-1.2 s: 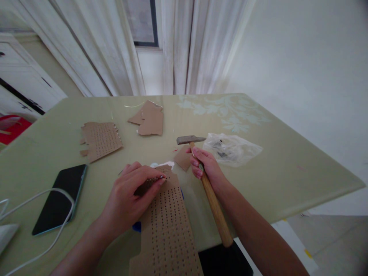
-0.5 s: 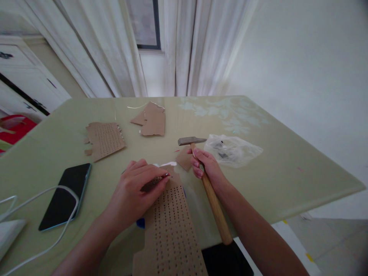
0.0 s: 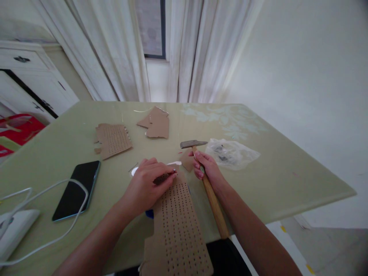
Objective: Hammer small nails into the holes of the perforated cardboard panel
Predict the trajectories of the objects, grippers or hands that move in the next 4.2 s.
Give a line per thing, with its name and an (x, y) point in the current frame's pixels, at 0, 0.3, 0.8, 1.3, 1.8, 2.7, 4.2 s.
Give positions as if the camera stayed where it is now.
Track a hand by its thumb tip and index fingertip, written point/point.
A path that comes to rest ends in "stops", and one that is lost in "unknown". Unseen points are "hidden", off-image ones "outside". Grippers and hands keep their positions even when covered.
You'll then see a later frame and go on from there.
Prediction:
wooden-handled hammer: (207, 182) (213, 177) (215, 163) (209, 172) (204, 176) (202, 179) (205, 179)
long perforated cardboard panel: (177, 224) (177, 224) (177, 224) (177, 224) (177, 224) (174, 215) (174, 216)
left hand: (174, 174)/(176, 175) (174, 174)/(177, 175) (175, 174)/(178, 175) (175, 175)/(176, 177) (181, 182)/(177, 169) (162, 163)/(160, 168) (168, 172)/(171, 173)
right hand: (194, 151)/(190, 155) (194, 157)/(196, 165) (194, 165)/(198, 168) (192, 171)/(197, 171) (191, 174)/(195, 176) (193, 147)/(189, 152) (196, 149)/(191, 154)

